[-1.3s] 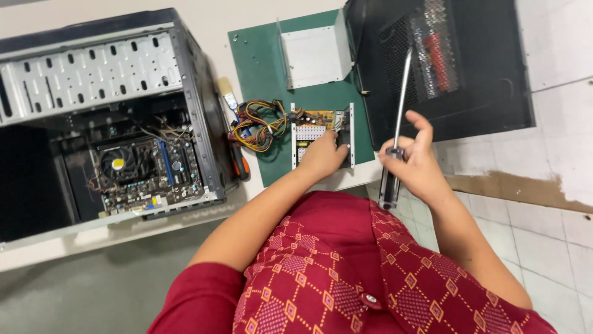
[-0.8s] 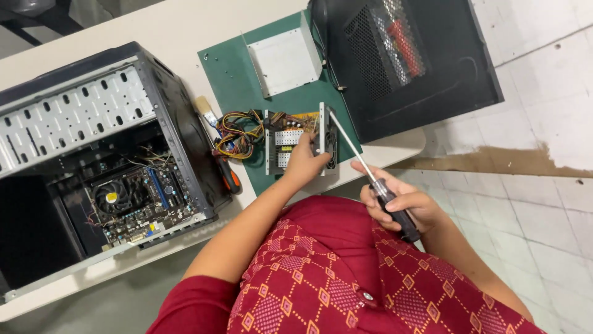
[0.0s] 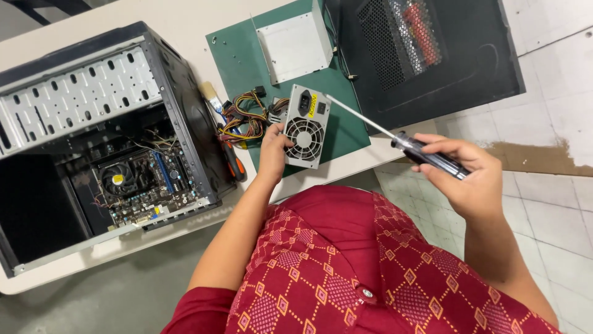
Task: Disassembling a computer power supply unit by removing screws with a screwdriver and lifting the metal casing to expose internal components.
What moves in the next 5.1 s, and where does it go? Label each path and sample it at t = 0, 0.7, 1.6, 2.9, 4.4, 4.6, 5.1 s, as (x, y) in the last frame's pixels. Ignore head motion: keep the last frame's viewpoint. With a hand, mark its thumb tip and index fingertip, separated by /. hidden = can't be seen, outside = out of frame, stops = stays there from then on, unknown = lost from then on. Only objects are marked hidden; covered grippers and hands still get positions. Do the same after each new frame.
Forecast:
long screwdriver with black and clear handle: (403, 142) (401, 140) (392, 124) (383, 125) (396, 117) (390, 120) (391, 118)
left hand: (289, 144)/(289, 132) (296, 129)/(288, 130) stops
right hand: (420, 167)/(424, 154) (436, 140)/(442, 138) (429, 137)/(430, 148) (402, 142)/(418, 110) (421, 108)/(464, 73) (410, 130)/(462, 85) (424, 126)/(454, 96)

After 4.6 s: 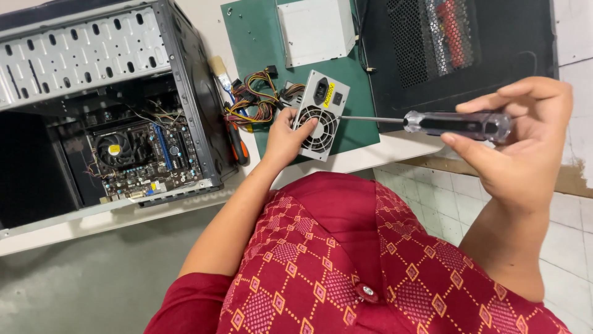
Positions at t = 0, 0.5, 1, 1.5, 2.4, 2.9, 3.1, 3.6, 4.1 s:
right hand: (441, 135)/(509, 94) (456, 132)/(497, 105) (448, 124)/(498, 96) (468, 112)/(524, 104) (471, 110)/(517, 111) (451, 116)/(509, 106) (444, 131)/(502, 113) (444, 134)/(498, 115) (457, 125)/(510, 115)

